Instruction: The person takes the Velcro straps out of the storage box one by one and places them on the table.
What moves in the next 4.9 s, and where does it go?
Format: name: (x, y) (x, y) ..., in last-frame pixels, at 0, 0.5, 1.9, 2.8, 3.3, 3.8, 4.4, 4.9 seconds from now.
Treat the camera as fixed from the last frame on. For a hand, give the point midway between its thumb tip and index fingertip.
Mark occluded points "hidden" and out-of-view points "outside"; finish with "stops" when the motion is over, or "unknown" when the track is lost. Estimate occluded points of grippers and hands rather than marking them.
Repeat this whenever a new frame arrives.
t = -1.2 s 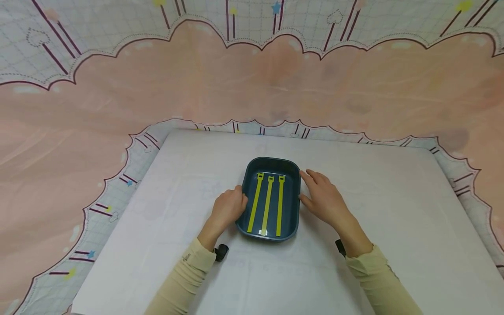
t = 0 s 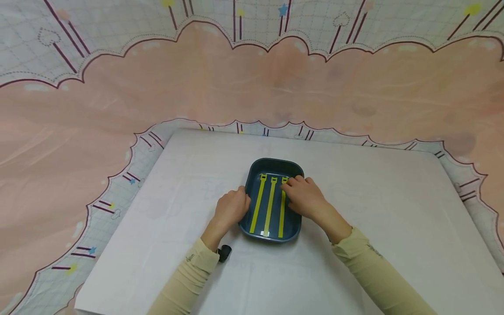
yellow Velcro strap: (283, 207) (282, 208) (286, 209) (286, 209) (286, 206) (287, 202) (296, 198) (303, 197)
right hand: (279, 196) (276, 198) (276, 205) (278, 207) (278, 204) (279, 201) (288, 197) (294, 195)

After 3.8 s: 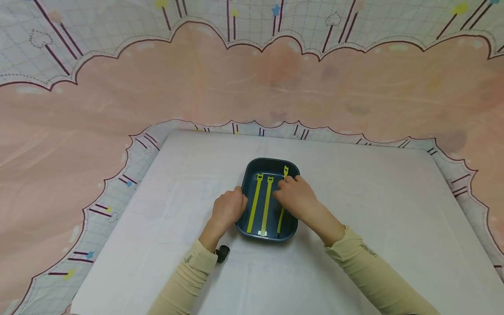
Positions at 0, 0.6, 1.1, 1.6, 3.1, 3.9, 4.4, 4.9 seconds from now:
yellow Velcro strap: (283, 200) (292, 196) (299, 196) (306, 193) (311, 197) (311, 199) (311, 206) (312, 207)
right hand: (275, 200) (284, 196) (290, 193) (298, 190) (309, 194) (309, 196) (309, 200) (310, 203)

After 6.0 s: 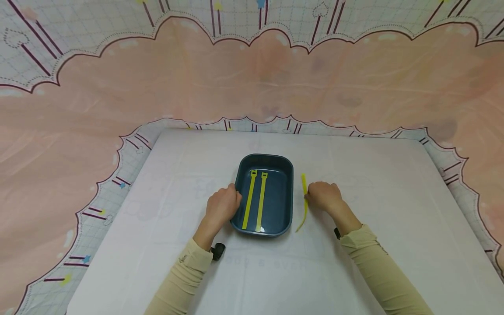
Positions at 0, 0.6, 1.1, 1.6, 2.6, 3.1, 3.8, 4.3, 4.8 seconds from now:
right hand: (303, 199) (304, 188) (290, 179) (271, 184) (256, 199) stops

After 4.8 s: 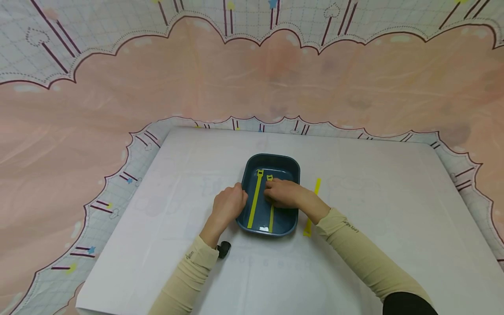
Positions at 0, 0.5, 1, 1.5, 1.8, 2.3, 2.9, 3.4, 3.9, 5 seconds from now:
yellow Velcro strap: (272, 204) (273, 204) (274, 203) (274, 199) (278, 195) (283, 193) (291, 191) (296, 190) (300, 189) (318, 188)
right hand: (263, 201) (264, 201) (264, 198) (265, 196) (268, 193) (274, 191) (283, 192) (288, 191) (292, 189) (310, 181)

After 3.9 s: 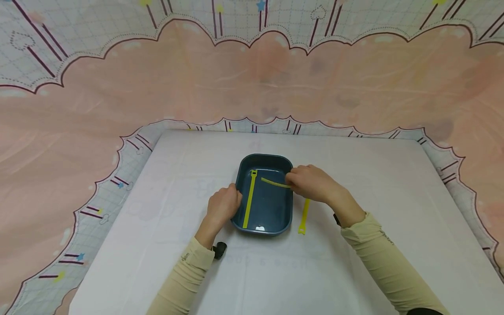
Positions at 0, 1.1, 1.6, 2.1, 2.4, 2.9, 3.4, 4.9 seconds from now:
yellow Velcro strap: (293, 187) (311, 186) (318, 198) (321, 207) stops
right hand: (285, 188) (303, 180) (315, 191) (318, 197) (319, 198) (320, 198) (321, 198) (286, 177)

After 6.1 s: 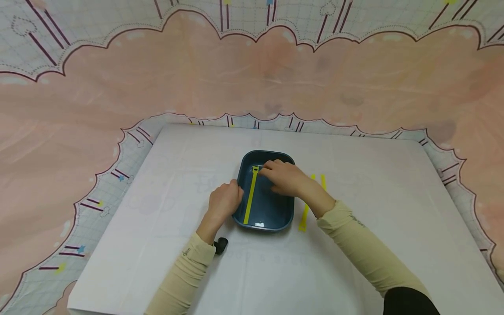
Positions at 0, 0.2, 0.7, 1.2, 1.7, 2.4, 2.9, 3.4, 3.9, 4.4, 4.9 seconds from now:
yellow Velcro strap: (251, 194) (251, 194) (250, 195) (251, 196) (252, 196) (259, 198) (262, 198) (263, 198) (272, 181) (313, 163) (341, 171)
right hand: (260, 182) (256, 183) (249, 187) (248, 193) (248, 194) (251, 195) (251, 196) (252, 196) (266, 180) (306, 164) (335, 166)

